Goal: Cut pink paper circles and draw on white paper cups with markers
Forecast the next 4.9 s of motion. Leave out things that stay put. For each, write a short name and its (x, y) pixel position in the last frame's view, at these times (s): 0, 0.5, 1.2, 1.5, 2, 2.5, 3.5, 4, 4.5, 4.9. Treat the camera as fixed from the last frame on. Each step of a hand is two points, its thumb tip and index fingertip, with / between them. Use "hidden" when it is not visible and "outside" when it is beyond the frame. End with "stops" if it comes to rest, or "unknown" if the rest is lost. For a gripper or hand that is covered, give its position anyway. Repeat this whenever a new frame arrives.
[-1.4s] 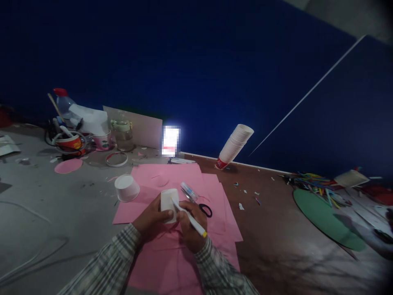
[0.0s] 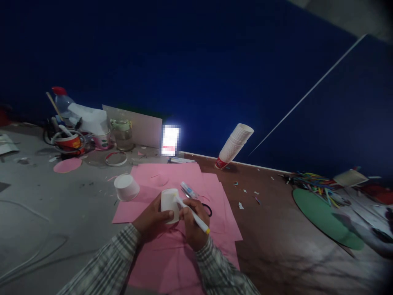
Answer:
white paper cup: (170, 204) (170, 204) (171, 204) (171, 203) (174, 197) (171, 202) stops
white marker with yellow end: (194, 216) (196, 215) (200, 212) (198, 207) (190, 210) (183, 213) (193, 223) stops
left hand: (175, 213)/(177, 196) (176, 213)/(177, 196) (174, 212)/(176, 195) (173, 210)/(176, 195) (171, 202)/(173, 190) unknown
right hand: (185, 208)/(183, 203) (188, 206)/(184, 203) (196, 203)/(192, 196) (191, 199)/(188, 191) (179, 206)/(185, 192) (172, 213)/(181, 194) (184, 216)/(181, 207) (185, 214)/(178, 207) stops

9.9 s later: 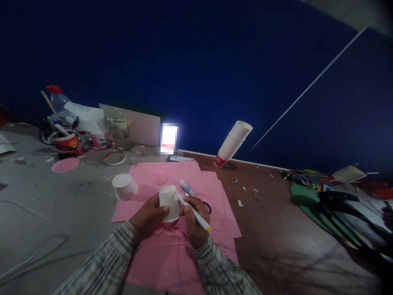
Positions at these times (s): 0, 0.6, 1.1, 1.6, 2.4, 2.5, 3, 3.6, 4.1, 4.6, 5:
white paper cup: (169, 202) (169, 203) (169, 203) (174, 197) (170, 195) (169, 195) stops
white marker with yellow end: (195, 214) (193, 217) (199, 208) (190, 205) (180, 215) (179, 215) (178, 213) (188, 215) (191, 219) stops
left hand: (171, 208)/(176, 198) (171, 208)/(176, 199) (168, 206)/(175, 195) (171, 203)/(176, 190) (166, 196)/(174, 188) (166, 195)/(175, 188) (164, 196)/(172, 187) (158, 188)/(167, 186) (160, 191)/(170, 186) (162, 191)/(171, 183) (162, 192)/(171, 183)
right hand: (186, 206)/(183, 201) (184, 209)/(181, 202) (193, 198)/(189, 187) (175, 206)/(185, 188) (170, 214)/(177, 196) (170, 214)/(174, 197) (171, 213)/(173, 196) (178, 215)/(180, 196) (183, 212)/(180, 205) (180, 212)/(178, 206) (180, 211)/(177, 205)

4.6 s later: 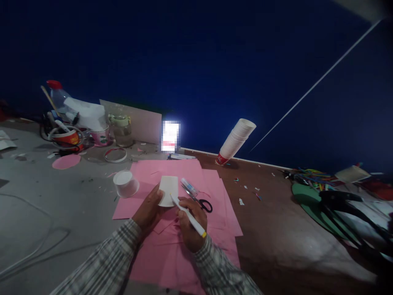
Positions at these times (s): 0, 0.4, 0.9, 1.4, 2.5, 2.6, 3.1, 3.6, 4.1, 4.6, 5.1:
white marker with yellow end: (190, 217) (190, 217) (190, 217) (189, 217) (192, 216) (192, 216) (191, 215) (193, 211) (195, 209) stops
left hand: (163, 189)/(172, 181) (163, 190)/(172, 181) (164, 190)/(171, 180) (164, 190)/(172, 180) (163, 190)/(171, 182) (163, 190)/(171, 182) (163, 190)/(171, 182) (158, 187)/(168, 185) (154, 187)/(169, 188) stops
right hand: (182, 210)/(179, 204) (181, 209)/(178, 203) (182, 209)/(178, 204) (181, 210)/(178, 204) (184, 209)/(181, 203) (183, 209)/(180, 203) (182, 208)/(179, 202) (185, 205)/(183, 200) (189, 202)/(185, 198) (190, 203)/(185, 200) (193, 203)/(188, 203)

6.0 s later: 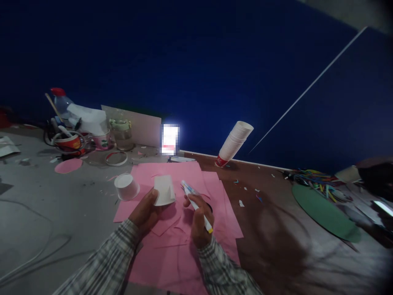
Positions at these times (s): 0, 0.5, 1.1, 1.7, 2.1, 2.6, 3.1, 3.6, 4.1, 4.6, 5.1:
white paper cup: (164, 190) (164, 190) (161, 186) (159, 190) (166, 192) (177, 189) (178, 187) (174, 191) (175, 196) stops
white marker with yellow end: (200, 213) (190, 218) (209, 205) (191, 203) (191, 201) (192, 199) (190, 196) (187, 198) (203, 207) (179, 234) (177, 231)
yellow marker cap: hidden hidden hidden hidden hidden (163, 195) (158, 198) (155, 198) (151, 194) (152, 194) (157, 199)
left hand: (158, 189)/(167, 182) (160, 192)/(167, 184) (155, 185)/(160, 177) (152, 186)/(164, 184) (162, 190)/(168, 185) (165, 191)/(167, 186) (171, 197)/(169, 189) (167, 197)/(166, 187) (156, 195)/(156, 182) (152, 190)/(152, 186) (156, 192)/(158, 191)
right hand: (198, 210)/(190, 196) (183, 213)/(180, 204) (202, 198)/(199, 187) (184, 202)/(183, 190) (179, 203)/(183, 188) (176, 204)/(189, 185) (175, 201)/(187, 183) (171, 206)/(183, 187) (192, 211)/(195, 192) (172, 236)/(160, 224) (168, 232)/(158, 222)

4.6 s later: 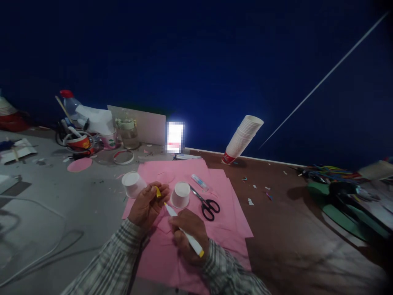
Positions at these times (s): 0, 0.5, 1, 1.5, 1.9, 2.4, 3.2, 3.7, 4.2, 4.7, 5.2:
white marker with yellow end: (185, 233) (184, 230) (184, 227) (186, 230) (189, 232) (224, 174) (189, 150) (191, 151) stops
yellow marker cap: (158, 192) (162, 196) (167, 201) (170, 202) (174, 200) (218, 170) hidden hidden hidden (202, 154) (202, 154)
white marker with lavender cap: hidden hidden hidden hidden hidden hidden (184, 155) (184, 156) (189, 152) (174, 227) (175, 223)
left hand: (158, 188)/(158, 184) (162, 190)/(164, 189) (167, 195)/(169, 194) (169, 197)/(172, 197) (156, 188)/(162, 183) (178, 201)/(171, 183) (180, 207)/(175, 185) (179, 208)/(176, 186) (179, 206)/(171, 183) (172, 226)/(180, 229) (169, 214)/(175, 218)
right hand: (179, 234)/(167, 222) (175, 231)/(165, 221) (176, 228)/(166, 217) (176, 227)/(165, 218) (179, 226)/(170, 218) (214, 169)/(212, 167) (191, 154)/(190, 152) (187, 158)/(187, 154) (193, 150)/(192, 151) (179, 229)/(172, 244) (178, 223)/(175, 235)

